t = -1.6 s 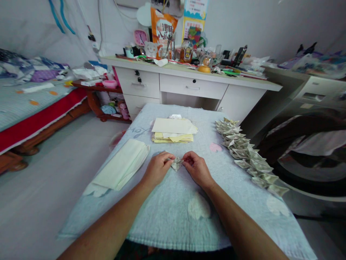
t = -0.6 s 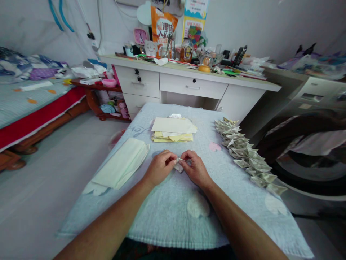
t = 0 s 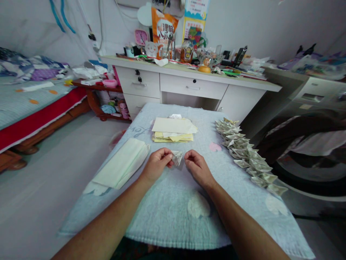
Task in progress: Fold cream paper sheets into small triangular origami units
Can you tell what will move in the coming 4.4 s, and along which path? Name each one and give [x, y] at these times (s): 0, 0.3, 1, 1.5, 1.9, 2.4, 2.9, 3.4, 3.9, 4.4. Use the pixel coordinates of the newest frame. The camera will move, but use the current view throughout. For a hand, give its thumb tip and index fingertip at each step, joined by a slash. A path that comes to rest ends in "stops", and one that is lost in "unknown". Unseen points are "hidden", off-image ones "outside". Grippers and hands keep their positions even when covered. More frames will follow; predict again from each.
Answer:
small folded cream origami paper: [177, 158] [179, 157] [180, 164] [180, 164] [181, 161] [185, 159] [181, 161] [181, 160] [179, 163] [179, 160]
left hand: [174, 155]/[173, 157] [176, 157]/[175, 160] [175, 161]/[178, 160] [176, 160]/[177, 162] [179, 160]/[178, 161] [181, 167]/[182, 160] [182, 168]/[180, 164] [183, 167]/[179, 160] [180, 162]/[180, 158] [181, 166]/[178, 153]
right hand: [186, 161]/[185, 160] [180, 162]/[182, 160] [181, 162]/[183, 162] [183, 163]/[184, 156] [178, 166]/[179, 161] [181, 161]/[184, 162] [180, 165]/[182, 163] [182, 163]/[183, 163] stops

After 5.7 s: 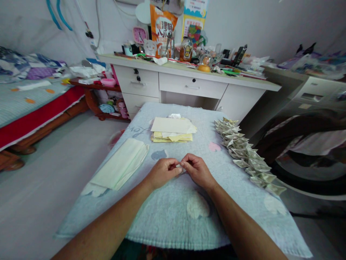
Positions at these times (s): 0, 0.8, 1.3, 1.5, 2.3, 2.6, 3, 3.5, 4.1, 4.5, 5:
left hand: [183, 169]/[180, 173] [175, 167]/[181, 163] [177, 169]/[181, 165] [177, 170]/[180, 166] [179, 170]/[180, 171] [178, 170]/[179, 171] [177, 169]/[178, 171] [177, 167]/[178, 170] [177, 168]/[177, 171] [176, 167]/[176, 170] [175, 165]/[175, 168]
right hand: [180, 163]/[182, 168] [185, 167]/[181, 163] [187, 170]/[182, 164] [185, 170]/[181, 165] [182, 172]/[179, 169] [181, 172]/[179, 170] [181, 171]/[179, 173] [185, 170]/[183, 170] [183, 169]/[182, 170] [181, 166]/[181, 169] [181, 165]/[182, 167]

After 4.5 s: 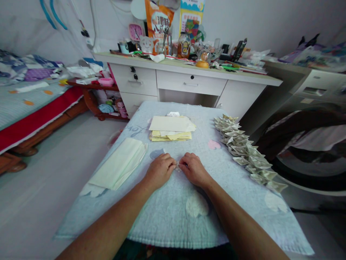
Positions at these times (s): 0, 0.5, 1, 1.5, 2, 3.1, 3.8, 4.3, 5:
left hand: [175, 165]/[175, 169] [174, 164]/[174, 167] [171, 159]/[171, 161] [176, 164]/[174, 164] [176, 164]/[174, 164] [174, 164]/[174, 167] [171, 164]/[172, 167] [177, 164]/[173, 163] [177, 164]/[175, 163]

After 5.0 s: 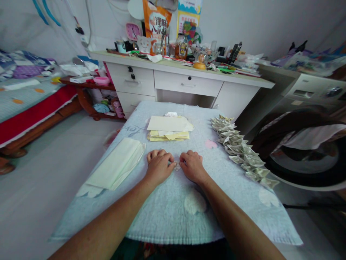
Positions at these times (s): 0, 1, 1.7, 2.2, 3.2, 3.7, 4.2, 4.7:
small folded cream origami paper: [177, 166] [176, 164] [177, 158] [178, 159] [178, 160] [176, 163] [176, 168] [177, 170]
left hand: [175, 164]/[172, 163] [175, 163]/[176, 164] [175, 160]/[173, 161] [176, 162]/[175, 163] [176, 160]/[176, 158] [171, 162]/[175, 161] [170, 168]/[174, 168] [176, 172]/[176, 172]
right hand: [181, 162]/[180, 162] [179, 166]/[178, 162] [175, 164]/[176, 166] [176, 165]/[177, 167] [177, 167]/[181, 170] [184, 164]/[180, 164] [182, 167]/[177, 168] [181, 169]/[177, 171]

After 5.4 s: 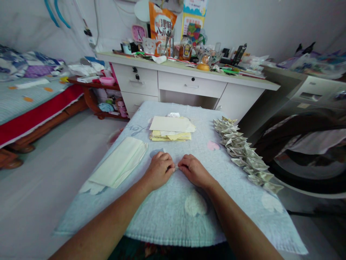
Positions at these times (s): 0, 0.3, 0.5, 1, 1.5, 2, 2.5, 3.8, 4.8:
left hand: [175, 168]/[173, 171] [174, 168]/[173, 171] [175, 168]/[173, 171] [173, 168]/[173, 171] [173, 167]/[172, 171] [174, 168]/[173, 165] [174, 169]/[175, 167] [178, 167]/[176, 164] [176, 162]/[173, 167]

